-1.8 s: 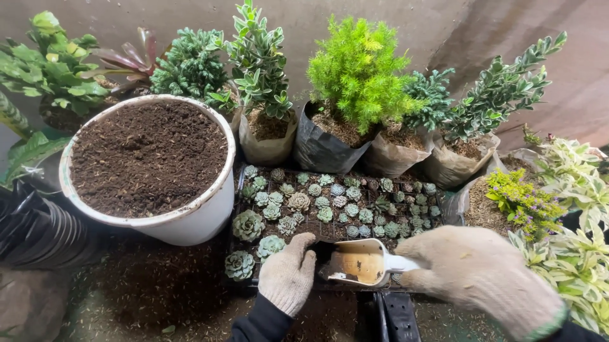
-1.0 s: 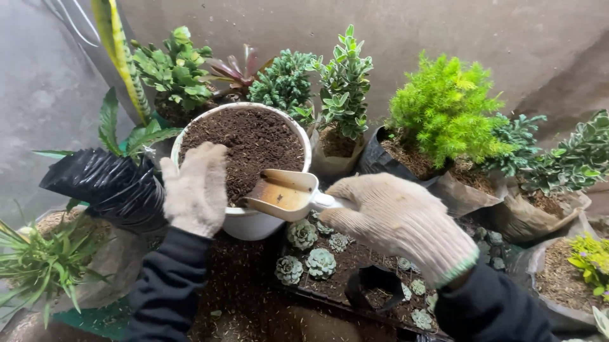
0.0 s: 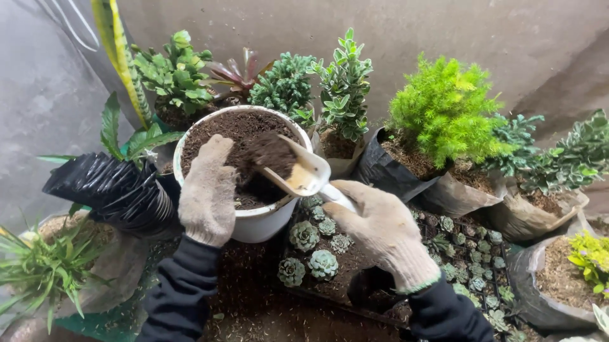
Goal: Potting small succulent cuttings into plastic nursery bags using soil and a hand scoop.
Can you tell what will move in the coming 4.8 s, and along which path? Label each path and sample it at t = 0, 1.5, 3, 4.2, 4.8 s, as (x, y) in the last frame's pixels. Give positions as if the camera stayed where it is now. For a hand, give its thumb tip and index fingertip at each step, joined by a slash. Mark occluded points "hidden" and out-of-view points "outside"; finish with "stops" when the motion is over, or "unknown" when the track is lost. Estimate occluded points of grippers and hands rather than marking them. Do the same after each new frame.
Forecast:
white plastic hand scoop: (304, 174) (360, 235) (420, 298) (425, 301) (366, 227)
left hand: (235, 169)/(231, 134) (269, 212)/(260, 183) (364, 284)/(368, 261) (368, 269)/(367, 262) (263, 223)/(267, 208)
right hand: (325, 205)/(330, 185) (396, 279)/(387, 251) (464, 328)/(453, 317) (459, 315)/(471, 320) (415, 260)/(404, 241)

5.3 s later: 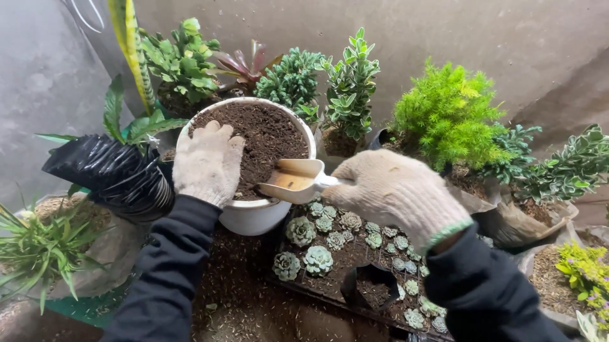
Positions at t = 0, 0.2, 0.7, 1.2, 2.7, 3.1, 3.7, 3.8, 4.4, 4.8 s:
white plastic hand scoop: (302, 181) (288, 177) (283, 172) (299, 183) (334, 195) (386, 242) (428, 318) (427, 313) (420, 300) (433, 309)
left hand: (240, 140)/(232, 140) (240, 150)/(237, 155) (244, 157)/(250, 166) (236, 142)/(239, 124) (267, 176)/(264, 151) (261, 212)/(242, 175) (365, 284)/(352, 266) (369, 280)/(354, 264) (362, 278)/(361, 268) (363, 278)/(360, 267)
right hand: (324, 188)/(338, 200) (311, 184)/(316, 189) (302, 184)/(303, 178) (323, 212)/(330, 190) (357, 239)/(362, 213) (413, 292)/(414, 263) outside/(463, 336) outside/(455, 337) (468, 340)/(445, 317) (477, 340)/(470, 331)

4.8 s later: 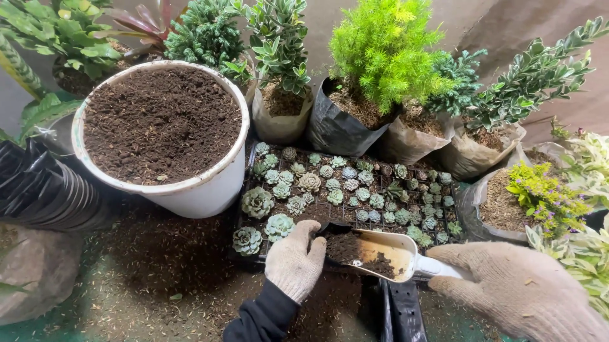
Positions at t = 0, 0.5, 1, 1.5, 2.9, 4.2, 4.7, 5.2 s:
white plastic hand scoop: (385, 256) (371, 251) (354, 187) (214, 78) (199, 129) (285, 190) (389, 246) (377, 248)
left hand: (319, 237)/(317, 227) (317, 236)/(321, 224) (221, 209)/(222, 184) (146, 137)/(118, 117) (179, 138)/(167, 116) (180, 185)/(150, 145) (301, 233)/(286, 203) (323, 237)/(317, 213)
right hand: (427, 277)/(422, 268) (411, 269)/(416, 268) (387, 219)/(374, 201) (268, 119)/(267, 100) (227, 170)/(240, 148) (323, 236)/(315, 206) (428, 286)/(422, 259) (424, 280)/(394, 265)

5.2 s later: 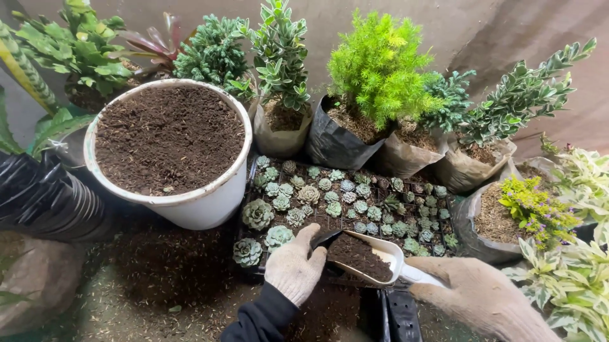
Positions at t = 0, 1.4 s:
right hand: (420, 291)/(392, 276) (411, 267)/(415, 263)

